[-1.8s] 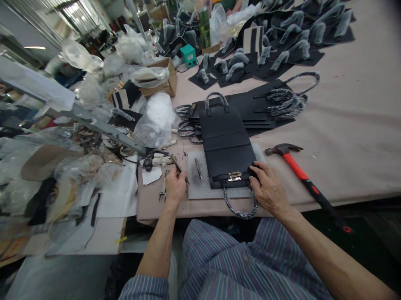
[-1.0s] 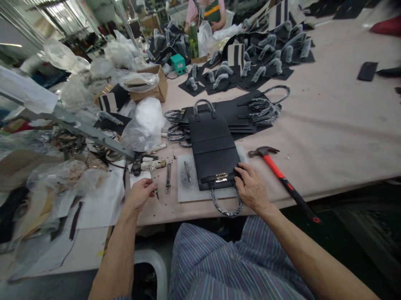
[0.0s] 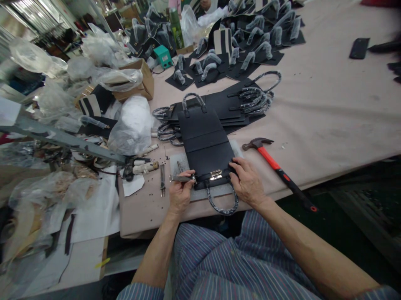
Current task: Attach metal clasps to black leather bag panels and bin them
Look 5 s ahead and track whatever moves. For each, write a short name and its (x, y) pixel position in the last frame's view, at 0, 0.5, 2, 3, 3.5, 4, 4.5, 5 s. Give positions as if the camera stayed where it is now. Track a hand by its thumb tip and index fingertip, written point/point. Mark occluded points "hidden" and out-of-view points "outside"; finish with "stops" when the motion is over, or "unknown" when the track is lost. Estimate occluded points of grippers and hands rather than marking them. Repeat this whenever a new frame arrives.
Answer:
red and black claw hammer: (276, 167) (276, 167) (276, 167) (276, 167) (276, 167) (275, 170) (275, 146) (237, 177)
two-prong steel punch: (182, 178) (186, 180) (186, 188) (189, 180) (191, 175) (195, 171) (195, 170) (197, 174)
left hand: (192, 179)/(191, 177) (196, 181)/(193, 178) (194, 185)/(194, 181) (197, 179)/(197, 178) (196, 178)/(198, 176) (198, 179)/(201, 175) stops
right hand: (232, 173)/(228, 164) (232, 173)/(228, 164) (232, 173)/(228, 164) (232, 173)/(228, 164) (234, 174)/(230, 164) (275, 174)/(278, 174) (260, 160)/(265, 167) (241, 172)/(258, 180)

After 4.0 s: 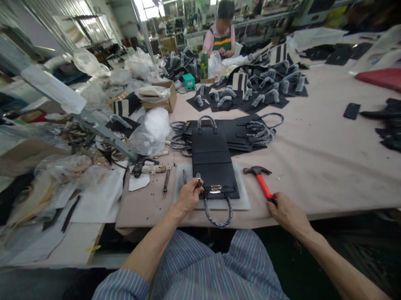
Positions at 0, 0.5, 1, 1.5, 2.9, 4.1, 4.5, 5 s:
red and black claw hammer: (270, 197) (268, 170) (235, 188) (247, 187) (274, 197) stops
two-prong steel punch: (199, 180) (200, 179) (201, 183) (201, 183) (187, 175) (226, 181) (226, 181) (225, 188)
left hand: (200, 188)/(204, 185) (199, 189)/(203, 186) (200, 189)/(203, 187) (200, 189)/(204, 187) (196, 181)/(197, 180) (232, 187)/(234, 184) stops
right hand: (269, 200)/(272, 201) (255, 178)/(258, 185) (239, 183)/(252, 193) (241, 191)/(251, 198) (232, 192)/(224, 185) (236, 196)/(237, 182) stops

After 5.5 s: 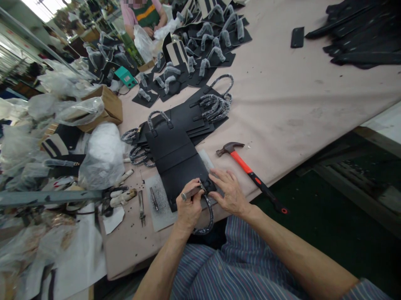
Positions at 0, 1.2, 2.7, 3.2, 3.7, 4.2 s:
red and black claw hammer: (249, 172) (250, 176) (248, 164) stops
two-prong steel punch: (192, 193) (201, 178) (203, 180) (204, 179) (129, 189) (129, 209)
left hand: (200, 190)/(201, 185) (202, 188)/(205, 186) (203, 189)/(206, 188) (204, 188)/(206, 186) (140, 198)/(142, 204) (128, 222)/(130, 221)
right hand: (211, 192)/(207, 176) (242, 182)/(245, 182) (245, 166)/(252, 177) (210, 193)/(201, 179) stops

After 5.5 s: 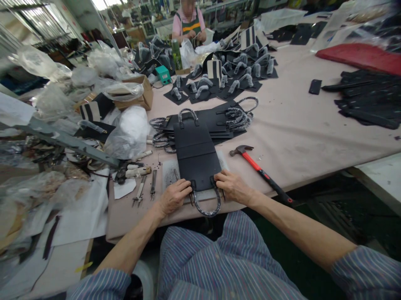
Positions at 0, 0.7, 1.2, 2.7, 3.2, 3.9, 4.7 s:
two-prong metal punch with white tape: (154, 183) (154, 183) hidden (165, 176) (187, 173) (186, 178) (186, 176)
slim dark metal punch: (175, 175) (174, 176) (161, 175) hidden hidden hidden hidden
left hand: (185, 191)/(192, 191) (182, 179)/(175, 183) (163, 184)/(163, 187) (167, 174)/(168, 177) (193, 176)/(193, 175) stops
right hand: (220, 184)/(216, 188) (223, 187)/(212, 178) (221, 187)/(212, 179) (223, 187)/(213, 178) stops

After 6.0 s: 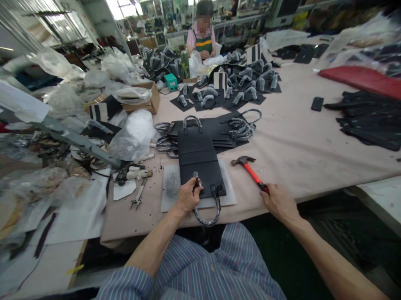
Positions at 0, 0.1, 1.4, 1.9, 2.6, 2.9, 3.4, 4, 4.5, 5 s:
red and black claw hammer: (260, 183) (259, 185) (251, 192) (254, 183) (257, 184) (257, 184) (257, 184) (257, 184) (257, 184) (256, 188)
two-prong metal punch with white tape: (197, 179) (197, 179) (198, 180) (198, 178) (191, 182) (182, 174) (194, 181) (196, 182) (202, 179) (203, 177)
left hand: (200, 187)/(201, 185) (199, 187)/(201, 186) (200, 188)/(201, 187) (200, 187)/(203, 179) (197, 186)/(200, 184) (192, 178)/(192, 178) (201, 185)/(202, 183) (202, 185)/(204, 184) (205, 185)/(207, 183) (205, 186)/(207, 185)
right hand: (262, 191)/(263, 187) (258, 196)/(260, 195) (245, 196)/(259, 203) (246, 186)/(247, 178) (223, 193)/(214, 181) (224, 193)/(214, 181) (223, 192)/(214, 181) (223, 192)/(214, 181) (227, 191)/(220, 180) (251, 193)/(252, 192)

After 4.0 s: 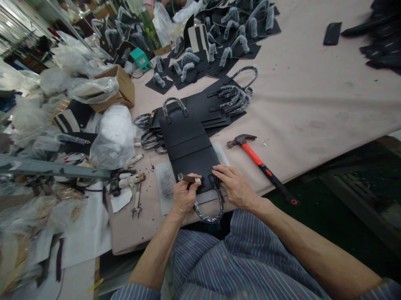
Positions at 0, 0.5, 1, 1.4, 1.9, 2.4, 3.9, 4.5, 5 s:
red and black claw hammer: (261, 164) (261, 164) (260, 171) (283, 160) (258, 190) (271, 168) (257, 168) stops
two-prong metal punch with white tape: (190, 179) (196, 175) (196, 174) (197, 175) (197, 178) (197, 176) (140, 183) (137, 191) (134, 201)
slim dark metal punch: hidden hidden hidden hidden hidden (153, 192) (153, 192) (153, 186) (173, 184)
left hand: (197, 181)/(200, 179) (200, 180)/(203, 178) (201, 182)/(203, 180) (200, 182)/(203, 181) (201, 183)/(203, 182) (201, 182)/(203, 181) (144, 191)/(144, 193) (156, 192)/(155, 192) (178, 184)/(176, 173)
right hand: (223, 183)/(210, 173) (227, 182)/(216, 170) (255, 177)/(256, 175) (264, 176)/(271, 181) (253, 193)/(272, 200) (261, 174)/(275, 184) (212, 188)/(204, 175) stops

